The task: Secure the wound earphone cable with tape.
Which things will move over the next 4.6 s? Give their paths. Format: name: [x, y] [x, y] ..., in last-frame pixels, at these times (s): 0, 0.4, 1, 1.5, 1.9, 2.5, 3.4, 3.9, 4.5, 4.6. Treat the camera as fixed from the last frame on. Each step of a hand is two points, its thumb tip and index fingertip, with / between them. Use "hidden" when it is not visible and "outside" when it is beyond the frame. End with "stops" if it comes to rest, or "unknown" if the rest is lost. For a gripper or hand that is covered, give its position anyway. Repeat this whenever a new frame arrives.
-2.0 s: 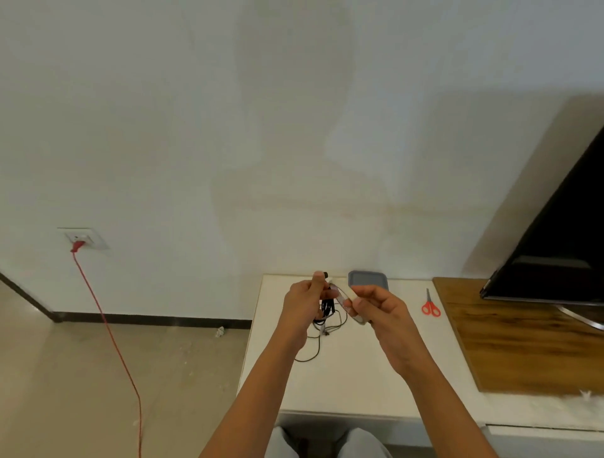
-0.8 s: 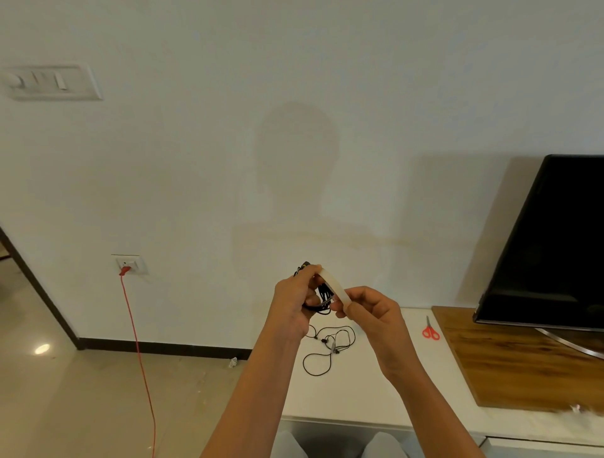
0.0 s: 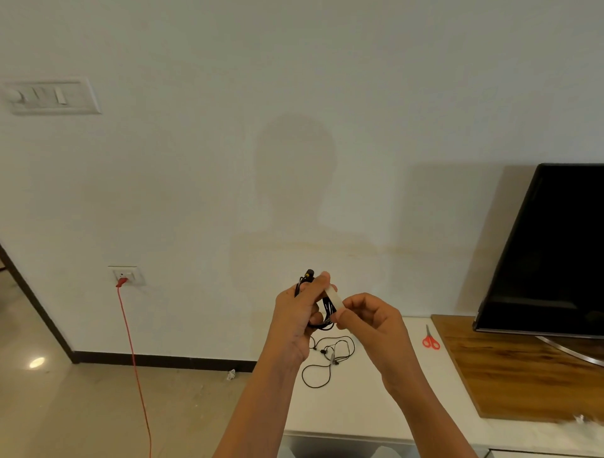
coiled black earphones: [321, 304] [316, 304] [316, 306] [329, 319] [323, 315] [320, 308] [317, 304] [327, 309] [323, 308] [322, 308]
left hand: [328, 276]/[328, 290] [321, 276]/[325, 288] [314, 279]/[318, 288] [322, 278]/[332, 299] [323, 285]/[323, 297] [322, 280]/[314, 300] [314, 277]/[315, 286] [338, 283]/[342, 299] [329, 281]/[336, 291] [327, 281]/[332, 290]

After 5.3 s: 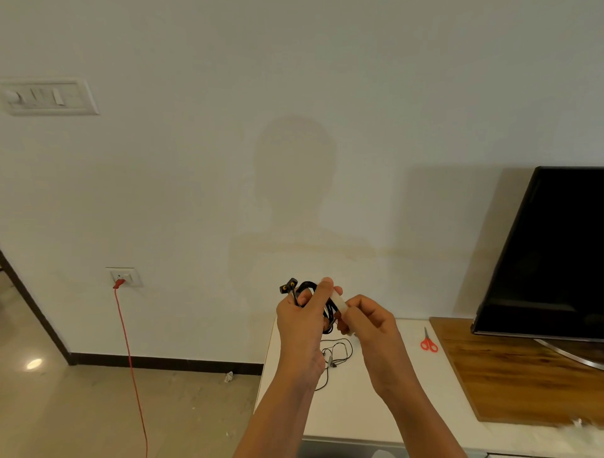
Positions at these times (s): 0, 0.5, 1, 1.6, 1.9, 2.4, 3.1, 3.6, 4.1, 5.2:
coiled black earphones: [317, 303] [317, 300] [316, 302] [317, 301] [317, 300] [294, 307] [324, 305] [327, 303] [307, 334] [310, 314]
roll of clear tape: [341, 306] [341, 305] [340, 307] [343, 309] [342, 305] [337, 318] [360, 306] [357, 310] [345, 318] [334, 323]
left hand: [328, 279]/[328, 295] [329, 279]/[328, 296] [329, 279]/[330, 297] [332, 279]/[337, 300] [331, 276]/[334, 293] [325, 299]/[307, 324] [338, 307]/[324, 316] [341, 311]/[329, 318] [311, 295]/[315, 315] [324, 296]/[298, 315]
right hand: [343, 308]/[336, 317] [340, 308]/[334, 317] [342, 308]/[333, 317] [344, 312]/[331, 315] [343, 311]/[330, 313] [340, 323]/[335, 305] [343, 325]/[340, 305] [345, 326]/[338, 309] [355, 318]/[349, 310] [338, 318]/[344, 325]

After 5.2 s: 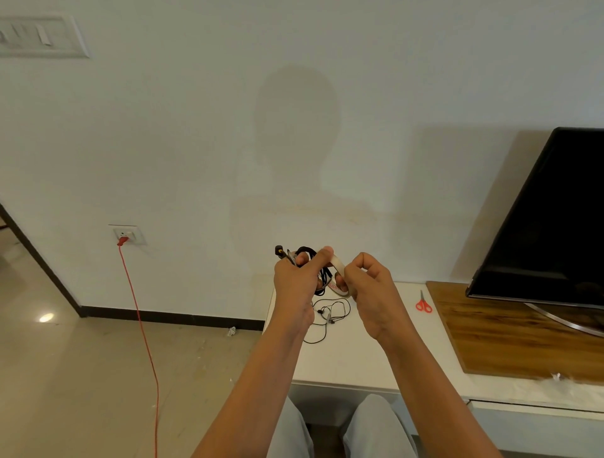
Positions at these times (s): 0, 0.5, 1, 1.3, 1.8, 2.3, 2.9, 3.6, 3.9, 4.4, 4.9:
coiled black earphones: [314, 266] [314, 264] [296, 251] [321, 252] [327, 258] [325, 258] [318, 284] [318, 295] [317, 290] [324, 289] [327, 292]
roll of clear tape: [338, 275] [338, 274] [340, 272] [346, 272] [349, 281] [353, 282] [354, 315] [365, 326] [367, 322] [364, 314] [365, 317]
left hand: [329, 249]/[303, 266] [327, 247]/[306, 266] [327, 250]/[310, 267] [339, 259]/[325, 271] [338, 264]/[330, 265] [334, 268]/[329, 278] [330, 279]/[314, 277] [318, 271]/[334, 288] [314, 274]/[336, 280] [333, 292]/[340, 297] [334, 293]/[341, 295]
right hand: [342, 271]/[348, 276] [344, 272]/[345, 277] [348, 273]/[343, 262] [342, 272]/[343, 262] [342, 275]/[347, 261] [347, 275]/[341, 264] [338, 284]/[334, 290] [342, 295]/[341, 300] [348, 292]/[347, 294] [338, 282]/[336, 291] [333, 289]/[335, 300]

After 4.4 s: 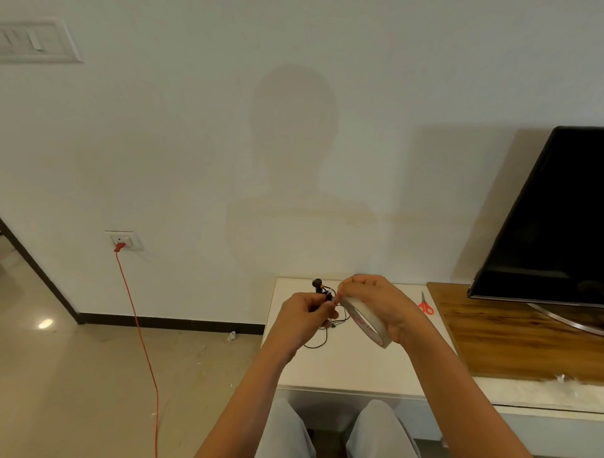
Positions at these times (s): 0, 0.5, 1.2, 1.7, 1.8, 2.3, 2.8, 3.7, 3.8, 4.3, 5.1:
coiled black earphones: [324, 296] [327, 298] [328, 309] [325, 308] [326, 307] [327, 305] [324, 306] [329, 317] [328, 317] [323, 318] [321, 305]
roll of clear tape: [365, 322] [366, 324] [370, 325] [367, 323] [370, 321] [374, 316] [367, 321] [364, 332] [362, 333] [350, 337] [344, 344]
left hand: [333, 299]/[341, 304] [334, 300]/[341, 302] [328, 294]/[340, 313] [329, 291]/[340, 297] [329, 291]/[339, 295] [329, 295]/[336, 292] [328, 293]/[332, 295] [326, 301]/[328, 307] [326, 301]/[327, 307] [326, 304]/[328, 307] [317, 303]/[318, 306]
right hand: [338, 289]/[336, 298] [333, 295]/[336, 307] [334, 297]/[337, 307] [333, 291]/[339, 300] [334, 291]/[341, 300] [334, 291]/[337, 297] [331, 293]/[332, 298] [332, 301]/[332, 306] [331, 301]/[333, 306] [327, 301]/[327, 309] [326, 321]/[326, 315]

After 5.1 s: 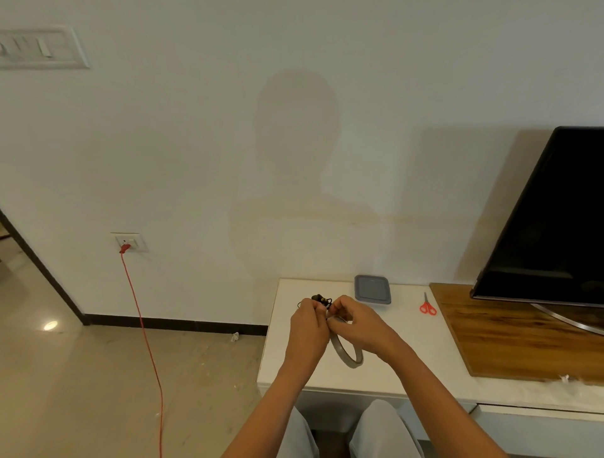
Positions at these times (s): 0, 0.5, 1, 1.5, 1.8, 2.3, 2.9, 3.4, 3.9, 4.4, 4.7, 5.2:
coiled black earphones: [324, 304] [327, 306] [324, 303] [333, 324] [338, 326] [339, 330] [331, 318] [325, 321] [331, 325] [341, 319] [345, 318] [336, 321]
roll of clear tape: [346, 343] [349, 338] [348, 338] [362, 344] [349, 348] [355, 343] [355, 328] [358, 342] [351, 332] stops
red-handled scissors: [427, 305] [427, 305] [427, 305] [427, 305] [427, 305] [427, 305] [427, 305] [427, 305] [427, 305] [427, 305] [416, 308] [392, 338]
left hand: [320, 302]/[321, 305] [324, 303]/[323, 305] [332, 308]/[328, 310] [333, 318]/[331, 327] [330, 315]/[329, 330] [326, 316]/[333, 327] [335, 318]/[335, 322] [330, 320]/[327, 324] [339, 324]/[335, 326] [348, 320]/[344, 322] [351, 322]/[346, 323] [342, 319]/[336, 323]
right hand: [329, 320]/[328, 315] [327, 318]/[324, 309] [327, 315]/[325, 307] [334, 324]/[339, 322] [338, 322]/[337, 320] [354, 326]/[347, 323] [358, 337]/[352, 341] [365, 351]/[363, 344] [387, 328]/[393, 329] [403, 311]/[418, 300] [407, 315]/[411, 313] [395, 338]/[398, 336]

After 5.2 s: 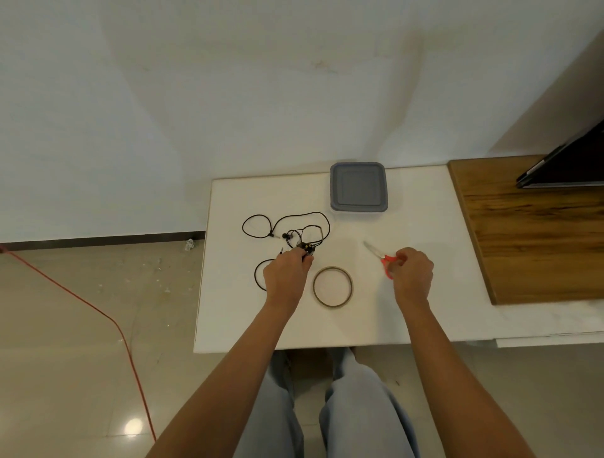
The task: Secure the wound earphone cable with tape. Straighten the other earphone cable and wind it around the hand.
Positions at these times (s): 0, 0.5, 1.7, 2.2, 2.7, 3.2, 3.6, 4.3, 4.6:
coiled black earphones: [300, 253] [281, 267] [276, 273] stops
roll of clear tape: [332, 287] [332, 287] [332, 287] [332, 287] [332, 287] [332, 287] [317, 289] [356, 280] [356, 280]
red-handled scissors: [385, 259] [371, 273] [290, 309] [289, 303] [285, 297] [291, 292] [302, 299] [341, 298] [331, 294]
left hand: [308, 252]/[301, 255] [287, 265]/[283, 276] [282, 268]/[281, 279] [280, 270]/[280, 278] [278, 269]/[277, 280] [275, 271]/[276, 282] [269, 268]/[273, 283] stops
right hand: [389, 262]/[394, 258] [371, 280]/[373, 285] [288, 318]/[283, 320] [282, 296]/[278, 310] [277, 296]/[268, 304] [283, 298]/[274, 300] [300, 308]/[304, 304] [347, 303]/[349, 302] [320, 292]/[321, 288]

